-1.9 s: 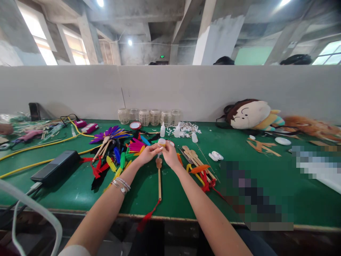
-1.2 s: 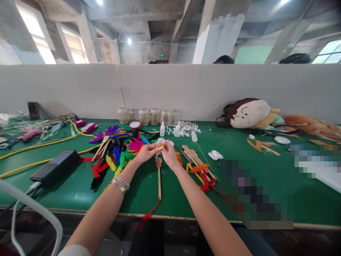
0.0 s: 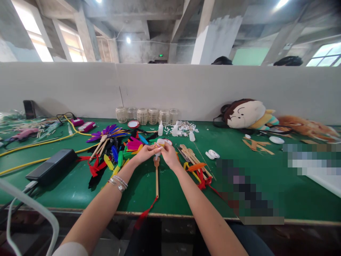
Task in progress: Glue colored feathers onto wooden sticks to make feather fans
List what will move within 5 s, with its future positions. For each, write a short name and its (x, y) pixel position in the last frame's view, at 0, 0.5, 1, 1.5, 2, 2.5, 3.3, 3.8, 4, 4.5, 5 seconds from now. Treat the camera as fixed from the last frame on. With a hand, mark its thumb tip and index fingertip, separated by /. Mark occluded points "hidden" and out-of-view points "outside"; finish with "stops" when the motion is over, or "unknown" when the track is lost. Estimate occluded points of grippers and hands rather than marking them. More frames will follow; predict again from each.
small white glue bottle with yellow label: (159, 145) (160, 145) (159, 144) (160, 144) (162, 146) (153, 141) (156, 142) stops
left hand: (161, 148)/(161, 153) (162, 148)/(164, 151) (160, 149)/(163, 149) (160, 147)/(163, 148) (161, 152)/(163, 147) (156, 141)/(159, 141) (157, 142)/(160, 142) (157, 143)/(160, 142) (157, 142)/(160, 142) (157, 142)/(160, 143) (158, 142)/(160, 145)
right hand: (158, 147)/(154, 143) (159, 146)/(156, 145) (158, 146)/(155, 145) (157, 144)/(154, 140) (162, 148)/(161, 141) (221, 192)/(222, 202) (242, 161)/(242, 161) (221, 158)/(211, 146) (219, 158)/(210, 147) (214, 157)/(212, 151) (213, 156)/(212, 152)

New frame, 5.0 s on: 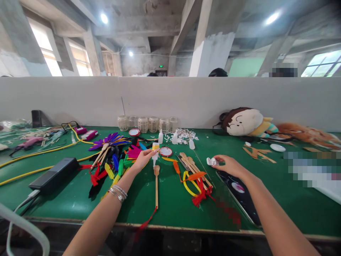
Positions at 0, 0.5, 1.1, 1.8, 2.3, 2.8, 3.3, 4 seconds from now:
left hand: (157, 151)/(159, 153) (157, 151)/(160, 152) (159, 156)/(161, 155) (159, 155)/(161, 151) (152, 166)/(145, 163) (155, 187)/(158, 190) stops
right hand: (212, 165)/(212, 161) (215, 164)/(213, 158) (190, 150)/(184, 143) (152, 146)/(153, 147) (151, 146)/(154, 148) (151, 144)/(155, 149) (146, 147)/(151, 150) (147, 147)/(152, 151)

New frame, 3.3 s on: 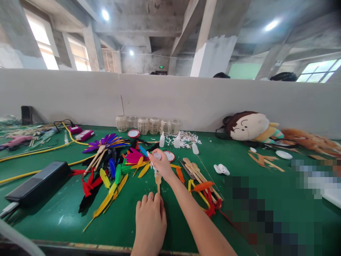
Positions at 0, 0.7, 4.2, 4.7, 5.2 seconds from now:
left hand: (157, 201)/(160, 203) (157, 201)/(160, 203) (162, 164)/(158, 167) stops
right hand: (148, 152)/(153, 156) (149, 152)/(154, 157) (245, 198)/(258, 197) (244, 197)/(254, 195) (246, 195)/(256, 192)

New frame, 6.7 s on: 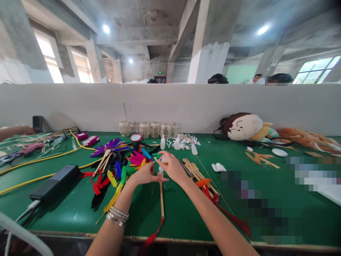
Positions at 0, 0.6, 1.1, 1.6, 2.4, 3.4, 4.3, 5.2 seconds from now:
left hand: (165, 181)/(155, 173) (169, 190)/(154, 194) stops
right hand: (158, 160)/(158, 156) (157, 163)/(156, 161) (158, 159)/(158, 159) (161, 160)/(160, 159) (164, 164)/(164, 164) (163, 164)/(163, 163) (160, 164)/(156, 153) (274, 219)/(270, 201)

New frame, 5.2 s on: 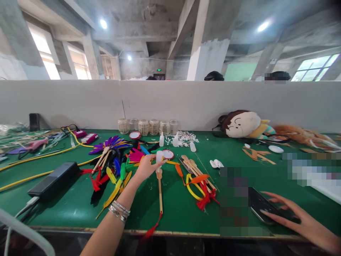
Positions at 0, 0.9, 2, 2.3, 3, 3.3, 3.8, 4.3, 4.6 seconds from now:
small white glue bottle with yellow label: (159, 158) (160, 157) (160, 158) (157, 154) (158, 157) (158, 155) (151, 152) (157, 154) (157, 156)
left hand: (165, 161)/(163, 159) (165, 160)/(163, 158) (166, 161)/(164, 158) (163, 158)/(160, 155) (163, 161)/(159, 158) (162, 159)/(159, 155) (153, 150)/(155, 151) (160, 154)/(161, 155) (162, 155)/(162, 153)

